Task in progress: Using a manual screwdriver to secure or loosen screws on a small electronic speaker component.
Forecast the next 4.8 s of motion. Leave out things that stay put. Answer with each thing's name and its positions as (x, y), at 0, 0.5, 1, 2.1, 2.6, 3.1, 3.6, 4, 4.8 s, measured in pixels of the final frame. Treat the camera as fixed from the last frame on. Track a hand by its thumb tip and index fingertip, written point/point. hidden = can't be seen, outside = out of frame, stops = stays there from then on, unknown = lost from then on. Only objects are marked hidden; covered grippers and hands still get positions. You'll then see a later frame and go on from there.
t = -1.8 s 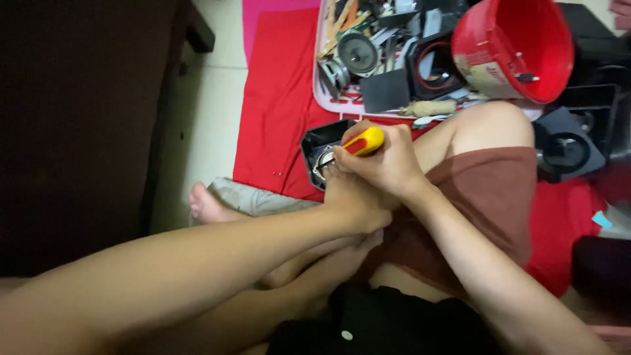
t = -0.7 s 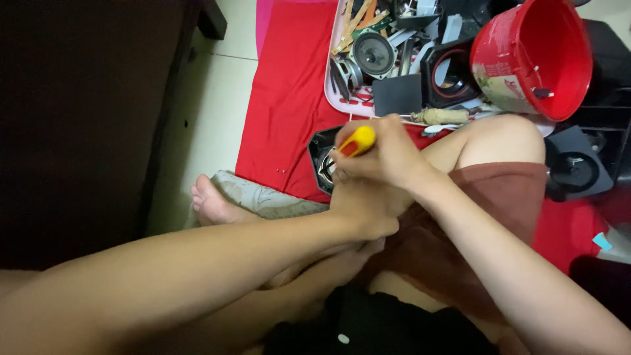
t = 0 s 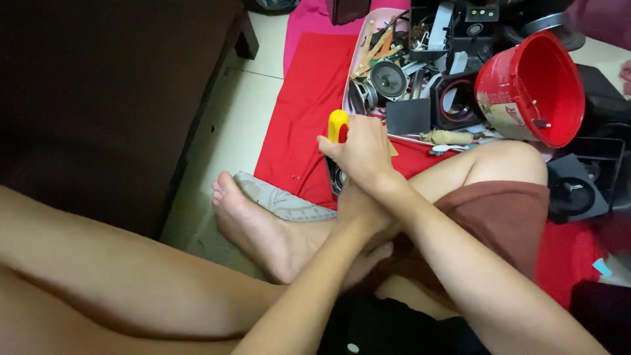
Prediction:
yellow and red screwdriver: (338, 133) (334, 153) (330, 156) (333, 156) (343, 163) (340, 168) (347, 155) (340, 176) (342, 167)
black speaker housing with driver: (345, 173) (328, 174) (332, 177) hidden hidden (347, 169) (359, 150) (358, 171) (344, 172)
left hand: (393, 197)/(384, 182) (342, 161)/(310, 150) (338, 173)/(325, 161) (358, 158)/(346, 153) (355, 154)/(352, 162) (345, 150)/(352, 165) (365, 150)/(368, 165) (353, 157)/(354, 170) (360, 157)/(357, 170)
right hand: (317, 140)/(337, 137) (310, 151)/(342, 160) (328, 162)/(329, 142) (315, 145)/(352, 153) (335, 164)/(349, 151) (334, 167)/(353, 159) (341, 141)/(360, 146) (335, 181)/(343, 170) (338, 161)/(356, 164)

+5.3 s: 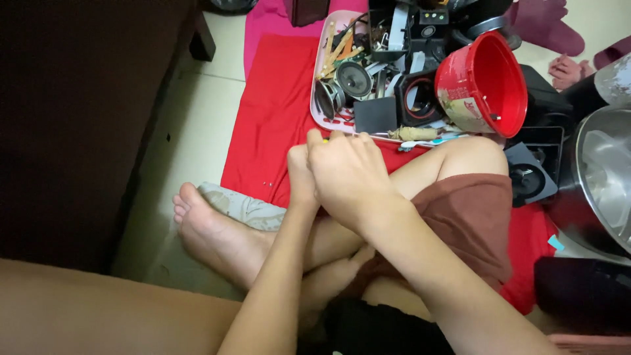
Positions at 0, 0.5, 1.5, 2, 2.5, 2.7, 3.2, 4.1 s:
yellow and red screwdriver: (324, 146) (336, 152) (313, 155) (312, 164) (318, 164) (312, 172) (307, 165) (304, 160)
black speaker housing with driver: (320, 170) (321, 167) (331, 165) (335, 164) (333, 163) (332, 166) stops
left hand: (333, 132)/(327, 146) (354, 157)/(342, 162) (332, 155)/(326, 163) (330, 155)/(322, 166) (331, 164)/(323, 181) (323, 158)/(313, 177) (321, 158)/(310, 176) (321, 155)/(313, 171)
right hand: (321, 160)/(323, 152) (332, 136)/(356, 147) (306, 149)/(330, 164) (308, 171)/(329, 153) (304, 155)/(336, 166) (302, 180)/(318, 153) (295, 152)/(325, 155) (297, 163)/(317, 140)

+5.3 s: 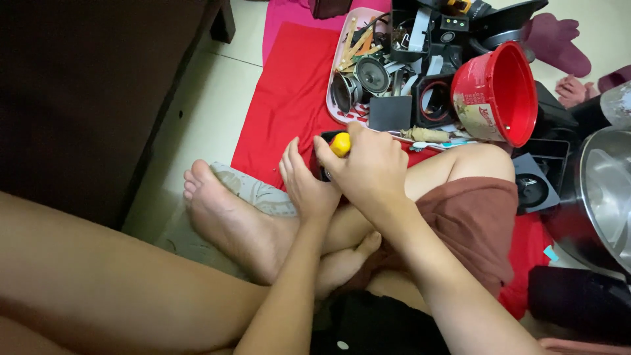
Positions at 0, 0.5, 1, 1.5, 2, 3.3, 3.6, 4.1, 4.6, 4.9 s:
yellow and red screwdriver: (339, 149) (353, 159) (395, 161) (406, 164) stops
left hand: (334, 164)/(299, 139) (340, 171)/(314, 146) (338, 183)/(318, 149) (352, 171)/(334, 155) (376, 187)/(330, 153) (371, 179)/(331, 162) (368, 179)/(344, 168) (362, 176)/(343, 171) stops
right hand: (319, 145)/(350, 150) (336, 164)/(339, 157) (378, 157)/(383, 157) (397, 155)/(399, 160) (399, 156)/(399, 160) (398, 152)/(405, 164) (399, 152)/(405, 164) (397, 157)/(401, 164) stops

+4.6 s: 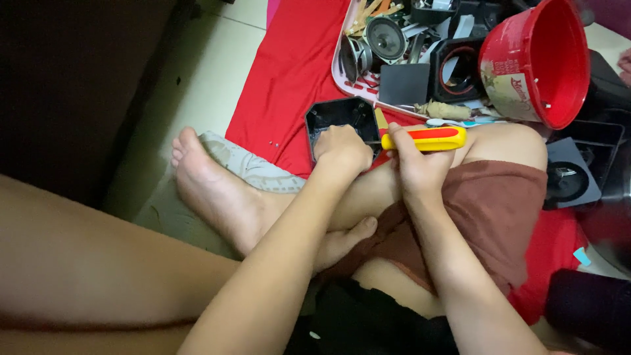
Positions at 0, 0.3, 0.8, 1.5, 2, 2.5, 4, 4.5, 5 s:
yellow and red screwdriver: (402, 141) (401, 138) (408, 137) (408, 136) (403, 138) (407, 140) (406, 144) (404, 134) (381, 76)
left hand: (361, 152)/(345, 145) (362, 150)/(344, 144) (369, 155)/(347, 137) (364, 145)/(351, 141) (367, 157)/(334, 128) (368, 153)/(328, 123) (370, 136)/(329, 123) (366, 126)/(338, 131) (351, 147)/(357, 154)
right hand: (393, 126)/(399, 137) (394, 126)/(399, 136) (406, 126)/(439, 126) (401, 120)/(414, 132) (395, 121)/(416, 138) (407, 125)/(413, 138) (372, 140)/(380, 135) (371, 111)/(373, 136) (331, 38)/(348, 102)

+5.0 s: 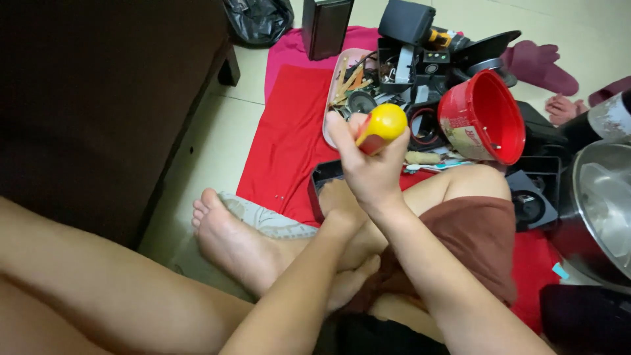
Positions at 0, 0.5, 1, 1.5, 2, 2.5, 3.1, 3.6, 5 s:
yellow and red screwdriver: (371, 138) (372, 146) (356, 162) (360, 165) (447, 165) (457, 191) (436, 182) (426, 178) (405, 178)
black speaker housing with driver: (336, 187) (333, 180) (331, 180) (333, 183) (334, 175) stops
left hand: (346, 192)/(351, 197) (338, 186)/(344, 190) (330, 182)/(338, 189) (338, 189)/(345, 193) (346, 186)/(334, 184) (345, 183)/(332, 182) (346, 179)/(333, 180) (350, 185)/(339, 182) (345, 186)/(334, 183)
right hand: (333, 115)/(349, 157) (344, 127)/(360, 163) (329, 147)/(353, 157) (336, 146)/(348, 174) (424, 137)/(428, 174) (463, 164)/(450, 186) (440, 159)/(427, 178) (428, 153)/(413, 171) (386, 165)/(388, 171)

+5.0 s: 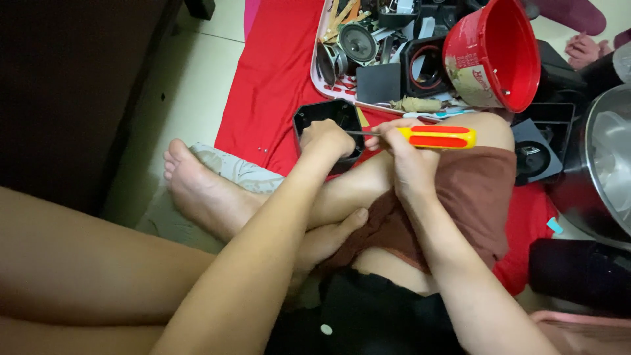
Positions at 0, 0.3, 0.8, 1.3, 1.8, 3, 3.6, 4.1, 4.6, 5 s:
yellow and red screwdriver: (406, 136) (409, 133) (413, 123) (343, 100) (325, 104) (297, 116) (294, 109) (304, 108) (304, 118) (302, 114)
black speaker housing with driver: (327, 131) (326, 132) (335, 128) (321, 124) (313, 126) (305, 145) stops
left hand: (340, 145)/(329, 142) (339, 145)/(326, 143) (349, 146)/(338, 147) (339, 149)/(343, 157) (342, 149)/(345, 160) (322, 103)/(309, 96) (298, 123)/(310, 121) (304, 93)/(312, 103) (297, 91)/(309, 106) (288, 92)/(305, 110)
right hand: (384, 120)/(387, 128) (391, 123)/(391, 127) (390, 113)/(395, 113) (312, 105)/(324, 107) (303, 114)/(313, 114) (301, 135)/(308, 123) (296, 118)/(301, 104) (290, 98)/(321, 115) (290, 92)/(342, 127) (289, 121)/(291, 106)

